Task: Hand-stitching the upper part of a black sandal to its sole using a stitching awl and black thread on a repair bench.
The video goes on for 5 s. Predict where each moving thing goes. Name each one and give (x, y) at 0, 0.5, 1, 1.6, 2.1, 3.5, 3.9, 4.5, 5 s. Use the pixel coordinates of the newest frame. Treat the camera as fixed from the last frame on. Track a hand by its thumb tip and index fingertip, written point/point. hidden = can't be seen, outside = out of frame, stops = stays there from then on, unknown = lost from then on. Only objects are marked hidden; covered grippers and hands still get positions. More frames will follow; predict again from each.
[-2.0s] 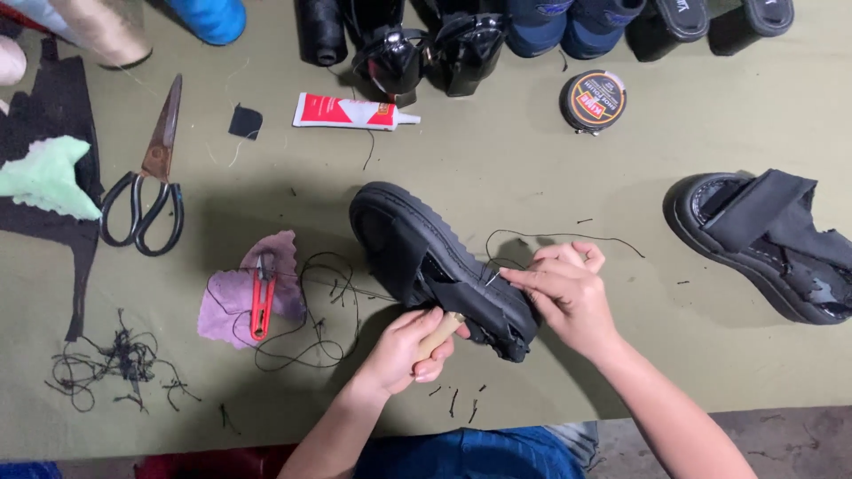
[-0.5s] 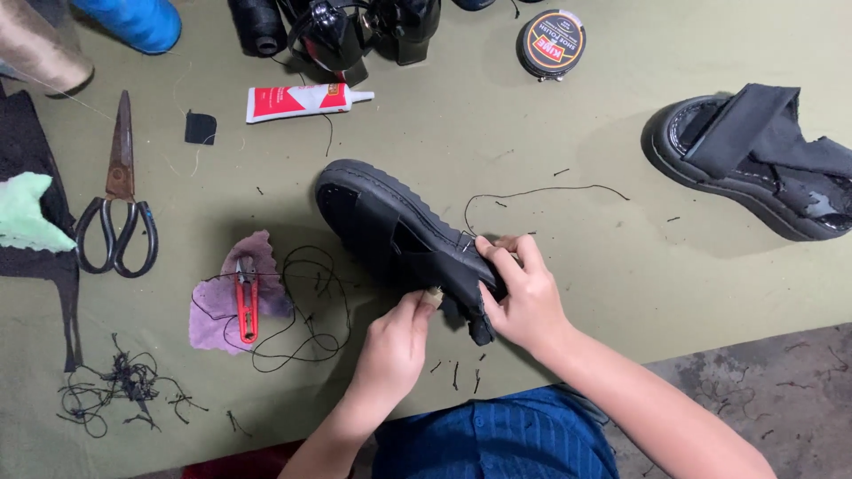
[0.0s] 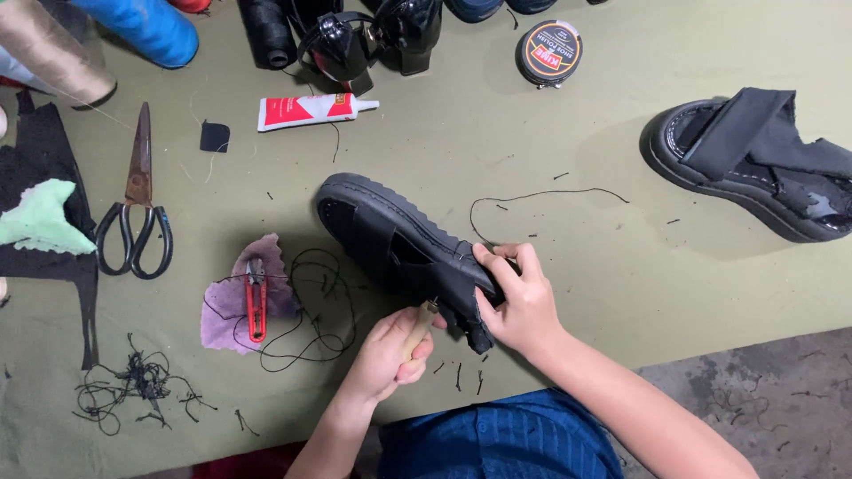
black sandal: (413, 257) (407, 267) (402, 267) (401, 264) (423, 245) (417, 236) stops
wooden-handled stitching awl: (421, 326) (423, 337) (424, 345) (423, 340) (420, 337) (422, 329) (428, 330) stops
long black thread: (473, 216) (471, 217) (474, 218) (479, 220) (482, 224) (444, 258) stops
left hand: (413, 306)/(443, 329) (416, 322)/(440, 342) (417, 328)/(448, 343) (421, 349)/(432, 339) (410, 340)/(436, 345) (413, 323)/(442, 327) stops
right hand: (479, 284)/(480, 249) (476, 284)/(473, 251) (469, 287)/(467, 252) (471, 276)/(461, 250) (499, 266)/(474, 255) (453, 256)/(453, 251) stops

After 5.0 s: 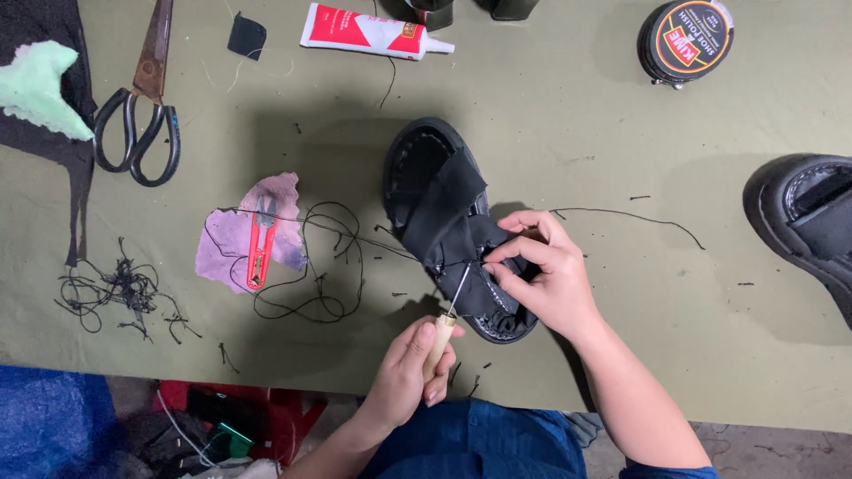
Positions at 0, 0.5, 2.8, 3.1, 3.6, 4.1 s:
black sandal: (457, 232) (458, 231) (475, 242) (468, 237) (472, 247) (427, 265)
wooden-handled stitching awl: (441, 337) (443, 322) hidden (241, 214) (495, 181) (423, 232)
long black thread: (481, 262) (480, 261) (348, 239) (331, 176) (288, 130) (506, 259)
left hand: (431, 323)/(463, 336) (436, 318)/(458, 332) outside (262, 236)/(232, 233) (484, 186)/(491, 171) (420, 220)/(424, 219)
right hand: (491, 264)/(491, 263) (491, 261)/(491, 262) (557, 236)/(546, 229) (544, 259)/(520, 239) (547, 265)/(549, 269) (541, 273)/(522, 288)

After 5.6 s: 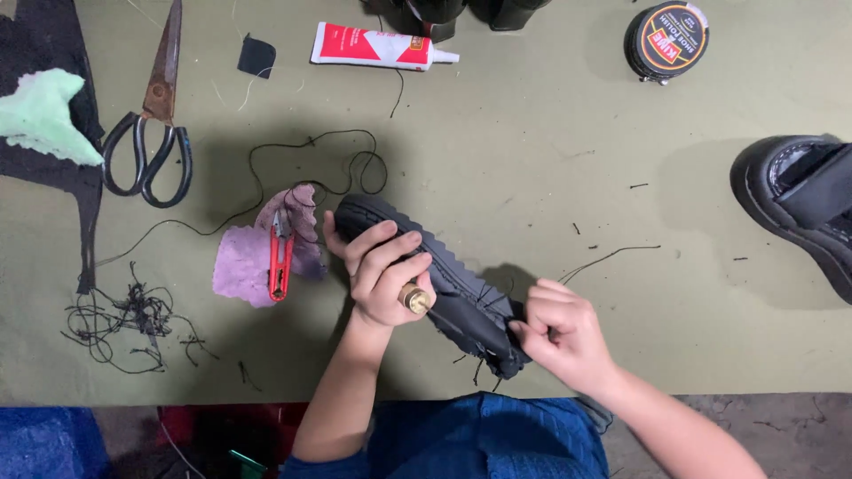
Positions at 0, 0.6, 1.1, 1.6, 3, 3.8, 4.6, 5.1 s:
black sandal: (439, 282) (451, 286) (450, 287) (448, 282) (475, 246) stops
wooden-handled stitching awl: (417, 301) (414, 303) (412, 306) (411, 303) (423, 312) (451, 340) (467, 325) (463, 321)
long black thread: (562, 281) (604, 300) (605, 300) (596, 296) (596, 218) stops
left hand: (426, 273)/(431, 259) (412, 260)/(429, 267) (410, 263)/(429, 269) (418, 263)/(428, 265) (441, 298)/(449, 292) (460, 354)/(443, 348) (473, 335)/(452, 315) (465, 341)/(456, 299)
right hand: (511, 324)/(548, 344) (596, 393)/(635, 410) (607, 397)/(647, 416) (603, 379)/(643, 397) (545, 296)/(574, 246) (532, 301)/(533, 272) (536, 296)/(531, 277) (512, 343)/(524, 298)

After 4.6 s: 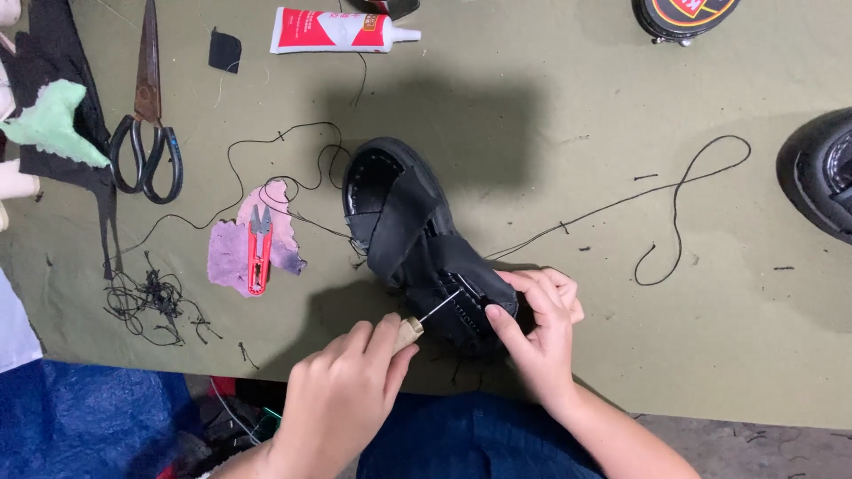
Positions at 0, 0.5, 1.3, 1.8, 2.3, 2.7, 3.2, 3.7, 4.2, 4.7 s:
black sandal: (429, 247) (426, 244) (412, 250) (409, 250) (409, 249) (410, 249) (410, 247) (421, 232) (408, 279) (398, 283)
wooden-handled stitching awl: (405, 334) (411, 327) (410, 325) (414, 324) (417, 322) (420, 321) (432, 306) (441, 299) (413, 340) (392, 333)
left hand: (410, 345)/(389, 323) (408, 348)/(406, 303) (409, 332)/(403, 299) (412, 331)/(406, 298) (418, 332)/(408, 296) (420, 333)/(412, 295) (435, 320)/(424, 285) (446, 311)/(435, 286) (412, 338)/(414, 340) (398, 339)/(403, 326)
right hand: (488, 306)/(491, 282) (462, 352)/(481, 305) (462, 349)/(474, 310) (461, 345)/(472, 311) (464, 345)/(471, 311) (465, 343)/(471, 312) (467, 341)/(473, 310) (526, 344)/(499, 320) (488, 339)/(495, 338) (478, 301)/(463, 281)

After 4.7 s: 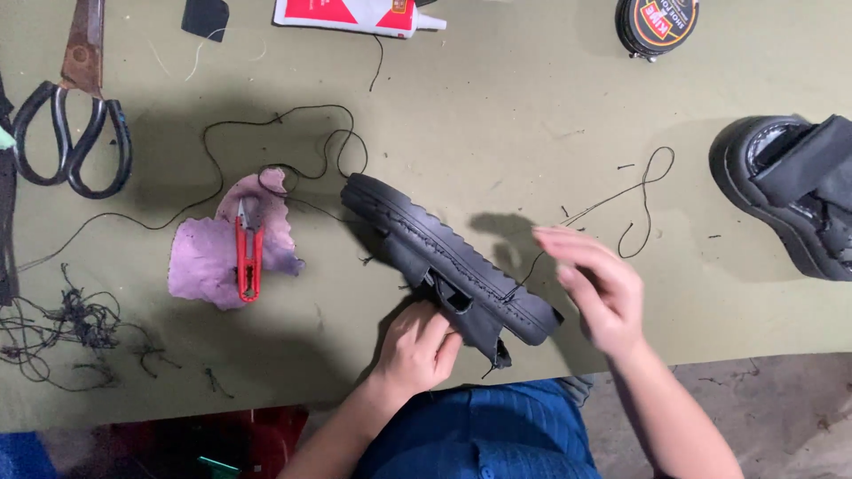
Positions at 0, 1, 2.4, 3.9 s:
long black thread: (559, 229) (552, 251) (526, 271) (524, 263)
right hand: (561, 270)/(544, 253) (641, 217)/(625, 217) (548, 296)/(547, 300) (538, 303)/(535, 298)

